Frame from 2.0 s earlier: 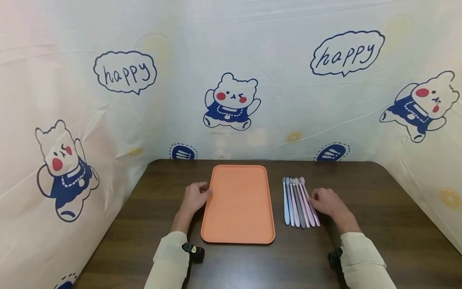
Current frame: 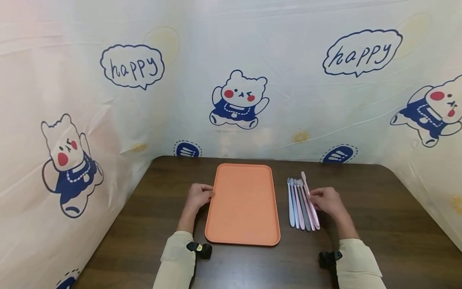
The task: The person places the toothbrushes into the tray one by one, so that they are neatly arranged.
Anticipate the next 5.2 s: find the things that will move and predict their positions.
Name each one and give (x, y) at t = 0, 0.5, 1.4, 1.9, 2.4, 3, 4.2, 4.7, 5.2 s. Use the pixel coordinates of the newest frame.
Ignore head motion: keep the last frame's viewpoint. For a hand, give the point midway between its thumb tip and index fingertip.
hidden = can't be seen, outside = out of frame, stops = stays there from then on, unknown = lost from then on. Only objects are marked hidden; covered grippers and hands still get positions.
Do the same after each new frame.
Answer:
slim pink toothbrush: (310, 198) (302, 196) (286, 192) (277, 189) (273, 188) (262, 189) (241, 194) (234, 196) (227, 195)
right hand: (303, 197) (296, 195) (279, 189) (270, 186) (267, 185) (257, 186) (234, 191) (226, 193) (219, 193)

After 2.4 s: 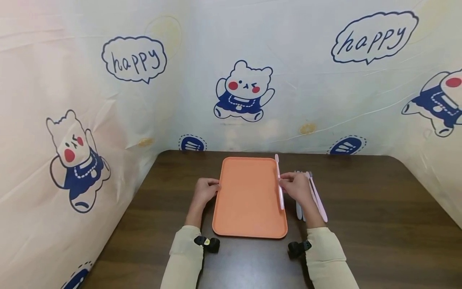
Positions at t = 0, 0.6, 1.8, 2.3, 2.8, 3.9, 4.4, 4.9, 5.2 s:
slim pink toothbrush: (279, 182) (268, 184) (247, 189) (240, 190) (233, 190) stops
right hand: (273, 179) (262, 180) (240, 186) (232, 188) (224, 187) (223, 188) (231, 183) (242, 182) (252, 178)

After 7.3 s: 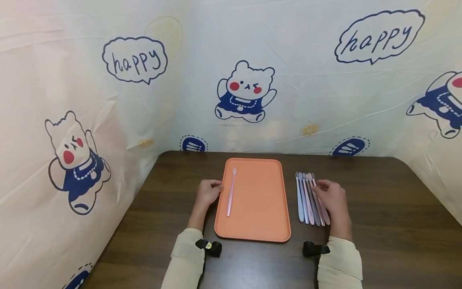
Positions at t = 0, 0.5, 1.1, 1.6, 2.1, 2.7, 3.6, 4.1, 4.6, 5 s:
pink toothbrush with thick handle: (320, 199) (320, 199) (321, 199) (320, 199) (320, 200) (320, 199) (322, 196) (318, 192) (310, 189) (301, 187)
right hand: (310, 185) (319, 197) (319, 201) (317, 203) (315, 203) (314, 203) (317, 200) (313, 195) (304, 191) (295, 189)

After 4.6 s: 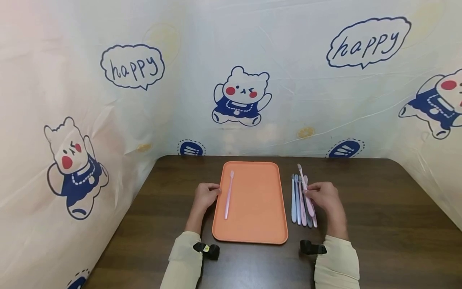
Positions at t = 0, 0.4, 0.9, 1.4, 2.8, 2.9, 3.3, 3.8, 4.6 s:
pink toothbrush with thick handle: (306, 190) (297, 189) (293, 186) (288, 184) (273, 184) (272, 184) (269, 184) (266, 186) (263, 186)
right hand: (301, 193) (292, 191) (286, 187) (282, 184) (267, 184) (266, 184) (263, 185) (260, 186) (257, 186)

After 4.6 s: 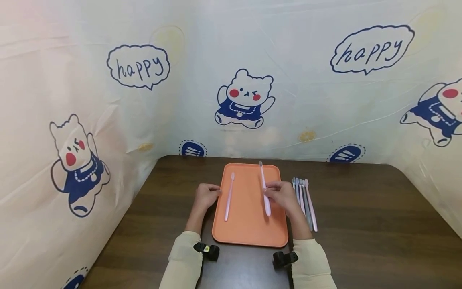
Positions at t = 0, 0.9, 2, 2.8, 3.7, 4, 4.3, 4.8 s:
pink toothbrush with thick handle: (264, 189) (252, 192) (242, 197) stops
right hand: (259, 188) (246, 193) (233, 197) (232, 198) (237, 196) (240, 194) (243, 192) (246, 192)

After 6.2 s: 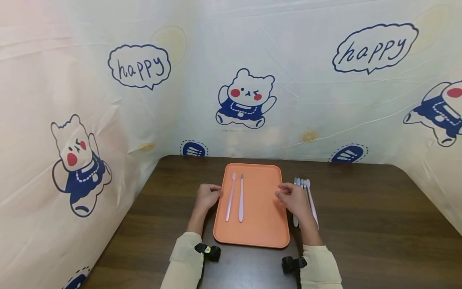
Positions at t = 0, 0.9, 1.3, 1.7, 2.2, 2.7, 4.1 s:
right hand: (271, 190) (298, 192) (308, 198) (309, 205) (308, 208) (308, 208) (307, 202)

